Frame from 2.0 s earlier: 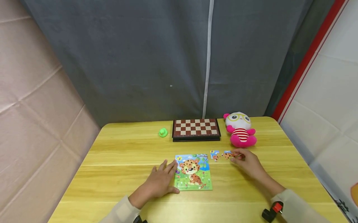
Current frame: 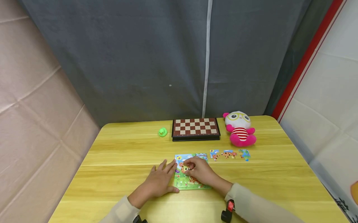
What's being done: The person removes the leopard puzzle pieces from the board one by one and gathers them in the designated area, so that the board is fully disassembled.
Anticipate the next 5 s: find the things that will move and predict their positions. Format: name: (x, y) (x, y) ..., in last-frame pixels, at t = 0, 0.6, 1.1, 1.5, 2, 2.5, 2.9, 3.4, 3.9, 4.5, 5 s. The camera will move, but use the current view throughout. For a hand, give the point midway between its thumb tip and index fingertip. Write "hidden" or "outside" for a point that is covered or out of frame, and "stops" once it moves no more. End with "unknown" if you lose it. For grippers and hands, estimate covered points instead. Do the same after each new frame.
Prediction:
puzzle piece with leopard cheek and flowers: (180, 171) (181, 171) (180, 170) (180, 170) (180, 170) (181, 170) (181, 170) (187, 169) (199, 168) (213, 166) (217, 167)
right hand: (184, 170) (183, 172) (183, 173) (183, 173) (182, 172) (183, 170) (184, 169) (190, 169) (201, 168) (215, 165) (219, 166)

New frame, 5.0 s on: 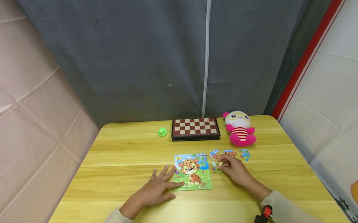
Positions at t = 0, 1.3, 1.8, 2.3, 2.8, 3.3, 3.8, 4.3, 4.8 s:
right hand: (219, 166) (219, 168) (219, 167) (218, 167) (211, 166) (202, 170) (193, 171) stops

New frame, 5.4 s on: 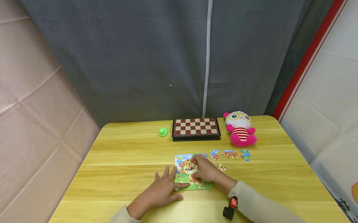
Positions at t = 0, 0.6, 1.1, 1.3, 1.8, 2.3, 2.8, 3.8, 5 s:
puzzle piece with leopard nose: (192, 170) (193, 169) (191, 169) (192, 169) (193, 168) (197, 166) (206, 167) (230, 166) (233, 168)
right hand: (191, 171) (191, 171) (191, 169) (192, 168) (193, 166) (195, 165) (206, 164) (230, 162) (234, 165)

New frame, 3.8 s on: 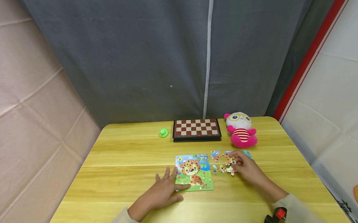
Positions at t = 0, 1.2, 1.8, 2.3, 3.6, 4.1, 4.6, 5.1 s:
right hand: (231, 163) (235, 166) (235, 166) (235, 165) (214, 164) (205, 169) (202, 173) (202, 174)

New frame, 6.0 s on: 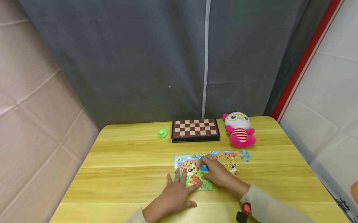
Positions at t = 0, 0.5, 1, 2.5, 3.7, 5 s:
green and blue puzzle piece: (204, 170) (203, 169) (202, 169) (227, 168) (248, 168) (247, 168)
right hand: (200, 174) (199, 172) (200, 170) (225, 166) (250, 166) (248, 167)

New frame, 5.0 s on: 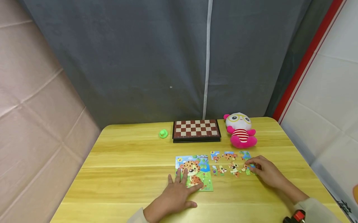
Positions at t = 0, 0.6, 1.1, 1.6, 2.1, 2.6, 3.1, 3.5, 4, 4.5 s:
left hand: (202, 197) (201, 196) (199, 188) (191, 179) (179, 177) unknown
right hand: (249, 167) (248, 167) (249, 167) (249, 167) (248, 166) (241, 166) (232, 166) (221, 168) (207, 170) (195, 176)

